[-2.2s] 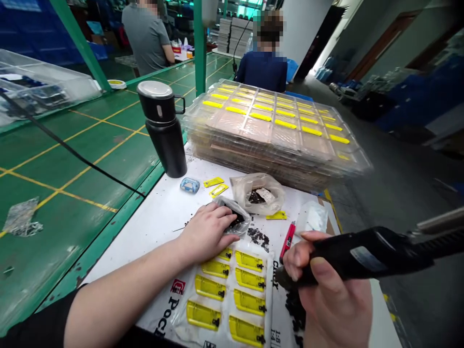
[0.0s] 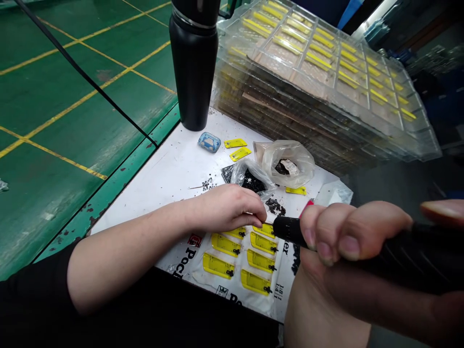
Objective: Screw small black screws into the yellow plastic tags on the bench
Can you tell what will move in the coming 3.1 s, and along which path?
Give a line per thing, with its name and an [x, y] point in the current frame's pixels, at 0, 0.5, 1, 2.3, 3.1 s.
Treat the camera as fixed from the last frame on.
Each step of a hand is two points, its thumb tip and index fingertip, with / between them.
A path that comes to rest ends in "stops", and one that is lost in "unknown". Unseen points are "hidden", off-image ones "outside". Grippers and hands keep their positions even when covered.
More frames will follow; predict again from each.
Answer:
black electric screwdriver: hidden [331, 198] [319, 194] [323, 220] [310, 224]
left hand: [263, 225]/[262, 228] [231, 213]/[232, 213] [232, 215]/[229, 214] stops

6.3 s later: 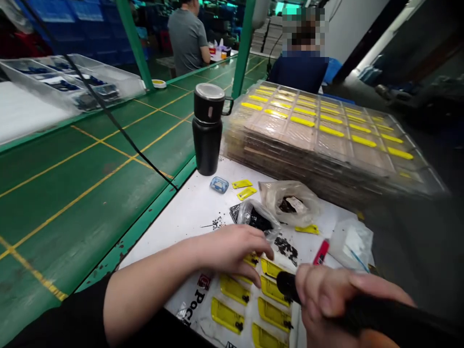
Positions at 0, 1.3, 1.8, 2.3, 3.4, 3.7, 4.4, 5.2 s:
black electric screwdriver: hidden [279, 267] [274, 270] [274, 271] [280, 298] [279, 301] [280, 299] outside
left hand: [263, 285]/[268, 266] [235, 274]/[240, 269] [234, 274]/[241, 270] [236, 277]/[240, 270] [236, 279]/[242, 266] [236, 276]/[242, 265] [237, 275]/[241, 265] [263, 257]/[250, 244]

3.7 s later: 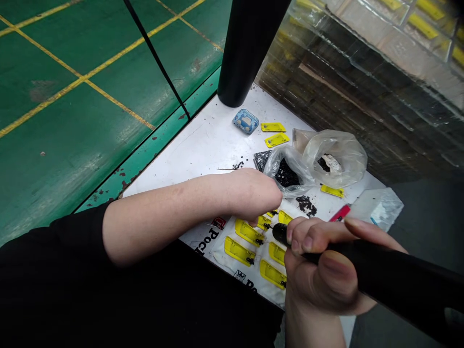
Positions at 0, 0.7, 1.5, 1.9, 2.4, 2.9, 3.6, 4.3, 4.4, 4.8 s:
black electric screwdriver: [370, 269] [368, 266] outside outside outside outside outside [462, 254] [456, 253] [457, 251]
left hand: [253, 222]/[258, 212] [253, 220]/[257, 212] [291, 209]/[275, 194] [286, 204]/[285, 181] [286, 196]/[285, 180] [286, 190]/[285, 177] [291, 191]/[288, 190] [288, 214]/[286, 211] stops
right hand: [323, 253]/[356, 230] [328, 249]/[341, 237] outside outside outside outside [392, 207]/[400, 189] outside outside outside

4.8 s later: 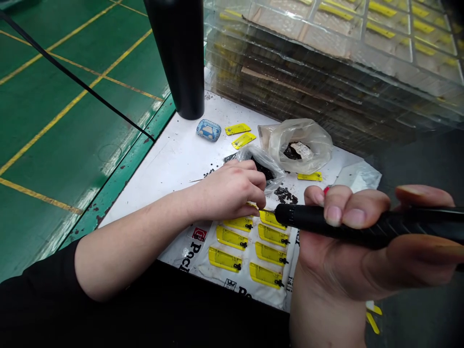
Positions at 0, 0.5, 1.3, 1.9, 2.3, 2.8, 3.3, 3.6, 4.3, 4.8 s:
black electric screwdriver: [370, 225] [368, 236] [361, 286] [352, 347] [305, 308] [292, 283] [286, 292] [269, 287] [262, 284] [270, 312]
left hand: [262, 212]/[260, 209] [263, 213]/[262, 213] [257, 246]/[259, 237] [234, 247]/[228, 235] stops
right hand: [454, 247]/[419, 198] outside/[448, 216] unknown

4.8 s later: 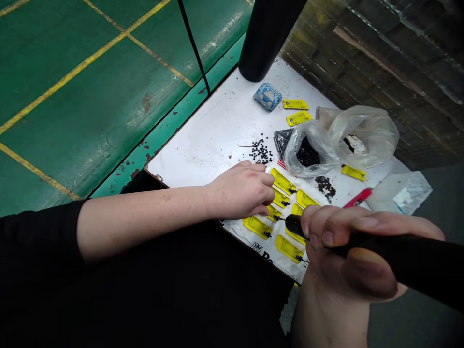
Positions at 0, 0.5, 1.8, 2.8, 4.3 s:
black electric screwdriver: [381, 254] [383, 255] [382, 250] [455, 276] outside
left hand: [268, 213]/[260, 205] [268, 213]/[260, 204] [266, 215]/[260, 204] [266, 214]/[261, 203] [318, 158]/[308, 148]
right hand: [345, 252]/[368, 228] [345, 248]/[368, 228] [363, 236]/[381, 233] [359, 224]/[377, 227] outside

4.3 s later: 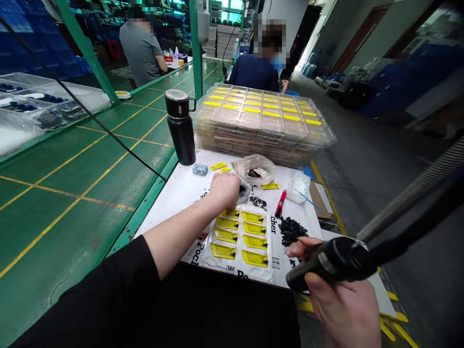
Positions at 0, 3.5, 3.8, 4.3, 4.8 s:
black electric screwdriver: [330, 262] [253, 242] [239, 233] [237, 234] [232, 235]
left hand: [241, 190]/[234, 187] [220, 258]/[219, 256] [223, 258]/[219, 246] [223, 253]/[219, 251] [223, 253]/[220, 250]
right hand: [303, 267]/[303, 242] [263, 255]/[252, 241] [243, 239]/[245, 215] [239, 237]/[239, 218] [230, 238]/[234, 218]

